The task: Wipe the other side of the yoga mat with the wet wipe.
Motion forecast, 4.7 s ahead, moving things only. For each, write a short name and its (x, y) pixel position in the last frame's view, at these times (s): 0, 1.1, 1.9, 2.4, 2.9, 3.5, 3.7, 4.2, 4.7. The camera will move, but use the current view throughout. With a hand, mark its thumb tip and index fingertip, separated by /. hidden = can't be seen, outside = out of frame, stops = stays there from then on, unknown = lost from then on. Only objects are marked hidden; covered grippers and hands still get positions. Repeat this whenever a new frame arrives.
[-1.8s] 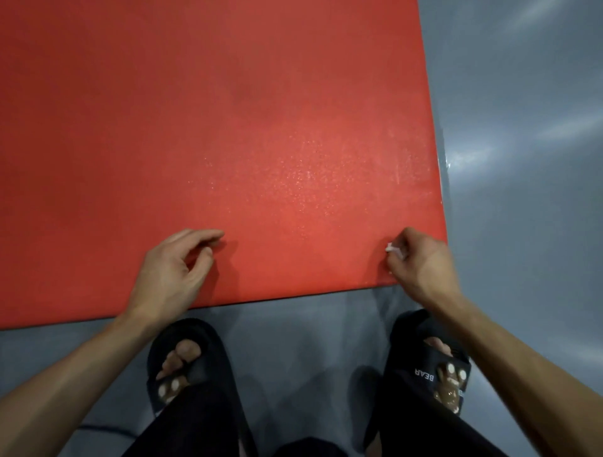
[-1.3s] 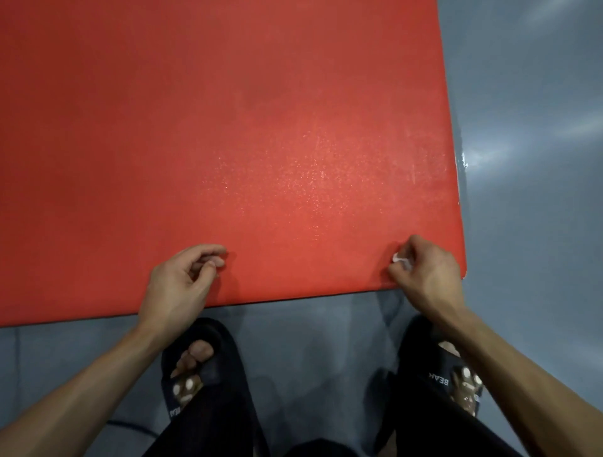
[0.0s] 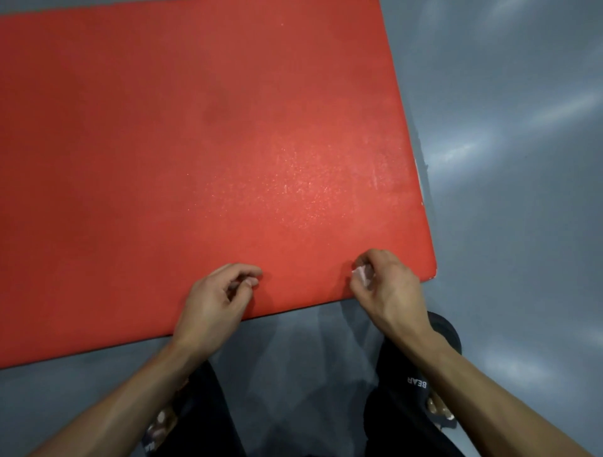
white wet wipe: (364, 274) (365, 263) (372, 200) (369, 157) (324, 97) (340, 86) (313, 29) (331, 13) outside
left hand: (249, 281)/(264, 276) (354, 305)/(369, 269) (366, 252)/(377, 215) (365, 198)/(377, 163) (334, 136)/(330, 105) (331, 132)/(343, 99) (321, 68)/(320, 39) (343, 57)/(339, 29) (333, 6)/outside
right hand: (353, 273)/(358, 271) (395, 266)/(391, 251) (381, 247)/(381, 225) (378, 250)/(378, 229) (375, 234)/(373, 213) (348, 131)/(352, 110) stops

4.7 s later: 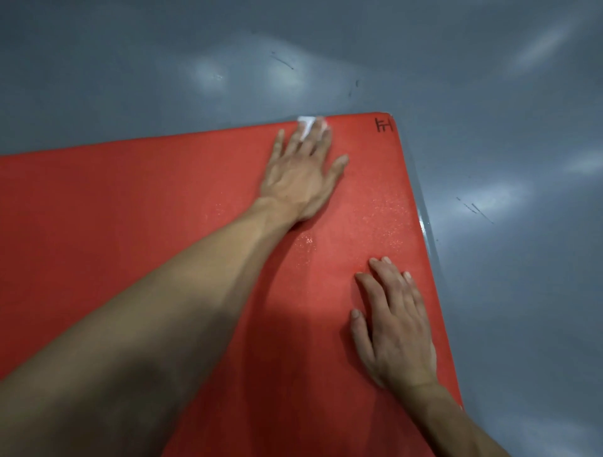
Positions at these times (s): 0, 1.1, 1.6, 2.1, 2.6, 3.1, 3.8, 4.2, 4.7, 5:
white wet wipe: (311, 127) (282, 161) (286, 144) (234, 125) (330, 175) (327, 199) (302, 315) (314, 189) (287, 185) (284, 175)
left hand: (340, 157)/(323, 127) (305, 199)/(293, 161) (311, 181)/(301, 144) (255, 152)/(246, 127) (344, 224)/(338, 180) (350, 245)/(338, 203) (300, 315)/(307, 291) (176, 248)/(157, 216) (174, 246)/(154, 210) (175, 245)/(155, 210)
right hand: (358, 308)/(361, 274) (358, 308)/(361, 273) (357, 308)/(362, 274) (357, 307)/(361, 274) (356, 308)/(361, 273) (357, 308)/(363, 272) (316, 310)/(313, 296) (314, 183)/(313, 178) (284, 179)/(293, 179) (281, 167)/(291, 161)

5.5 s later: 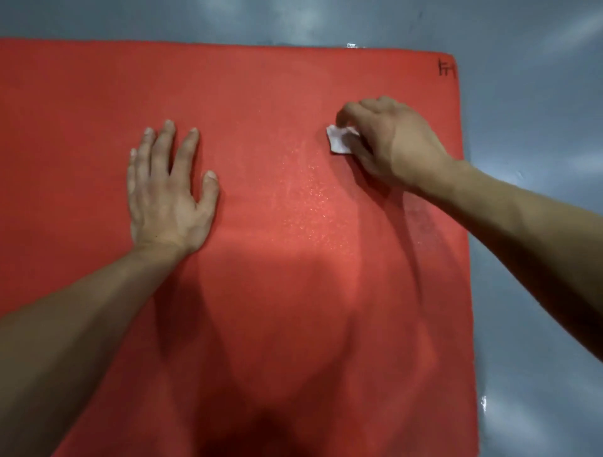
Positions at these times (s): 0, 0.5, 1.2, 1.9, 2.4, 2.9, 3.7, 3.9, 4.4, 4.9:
white wet wipe: (340, 139) (338, 206) (345, 240) (333, 403) (309, 444) (329, 441) outside outside (290, 419) (302, 327)
left hand: (206, 172)/(185, 129) (206, 171)/(185, 128) (206, 171)/(186, 128) (204, 183)/(193, 144) (194, 294)/(195, 249) (155, 413)/(165, 364) (61, 424)/(71, 387) (58, 413)/(68, 377) (85, 421)/(100, 378) (174, 393)/(184, 353)
right hand: (343, 131)/(347, 124) (342, 203)/(338, 193) (350, 234)/(347, 224) (334, 399)/(334, 387) (314, 445)/(315, 430) (330, 453)/(340, 438) outside outside/(162, 448) (289, 429)/(296, 421) (303, 327)/(313, 320)

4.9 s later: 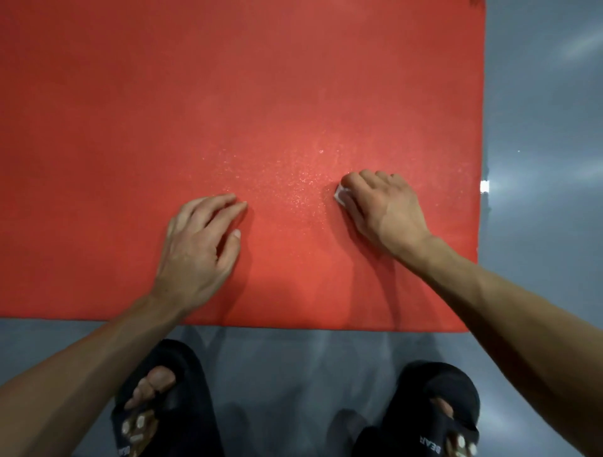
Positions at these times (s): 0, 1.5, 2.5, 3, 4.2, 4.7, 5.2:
white wet wipe: (341, 194) (340, 154) (360, 86) (343, 77) (351, 8) outside outside
left hand: (234, 231)/(241, 205) (224, 121)/(217, 90) stops
right hand: (343, 190)/(350, 191) (341, 148)/(346, 153) (365, 73)/(373, 78) (346, 63)/(356, 66) outside outside outside

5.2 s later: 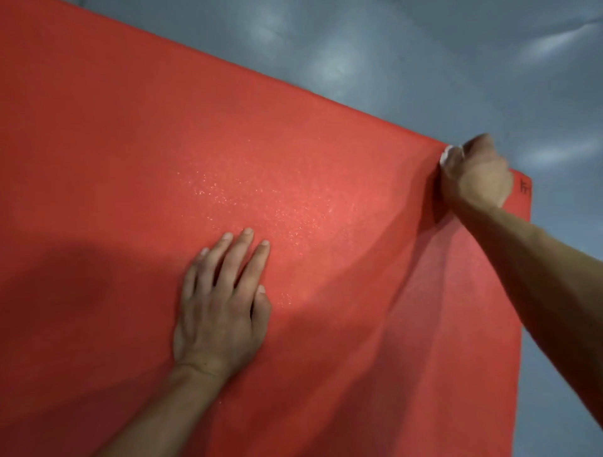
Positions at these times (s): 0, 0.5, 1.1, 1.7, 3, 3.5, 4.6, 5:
white wet wipe: (449, 155) (444, 150) (438, 143) (401, 143) (342, 306) (303, 427) (353, 421) outside
left hand: (255, 286)/(257, 241) (255, 287)/(259, 244) (255, 287)/(258, 241) (255, 284)/(257, 240) (257, 283)/(259, 241) (255, 286)/(258, 242) outside/(188, 422) outside/(112, 452)
right hand: (454, 149)/(467, 157) (237, 53)/(244, 51) (438, 136)/(444, 139) (401, 135)/(402, 132) (348, 307)/(347, 309) (313, 427)/(307, 421) (355, 423)/(354, 404) outside

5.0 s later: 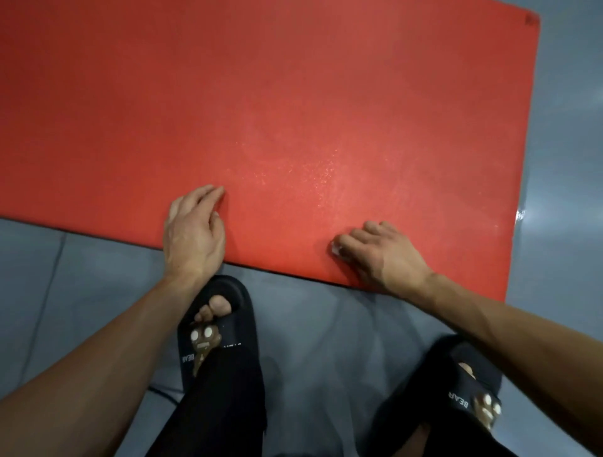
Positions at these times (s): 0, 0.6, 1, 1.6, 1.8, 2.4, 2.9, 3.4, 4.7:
white wet wipe: (336, 249) (325, 278) (211, 253) (353, 279) (357, 275) (330, 193) (325, 197) hidden (314, 200)
left hand: (210, 216)/(218, 190) (174, 208)/(187, 174) (131, 201)/(141, 168) (146, 211)/(159, 180) (181, 215)/(200, 191) (221, 223)/(242, 204) (227, 220)/(247, 203) (230, 215)/(248, 200) (237, 170)/(254, 159)
right hand: (339, 250)/(342, 249) (332, 281)/(319, 281) (213, 257)/(210, 260) (356, 275)/(344, 279) (357, 270)/(361, 270) (328, 191)/(338, 185) (326, 191)/(331, 189) (300, 243)/(298, 242) (312, 194)/(314, 191)

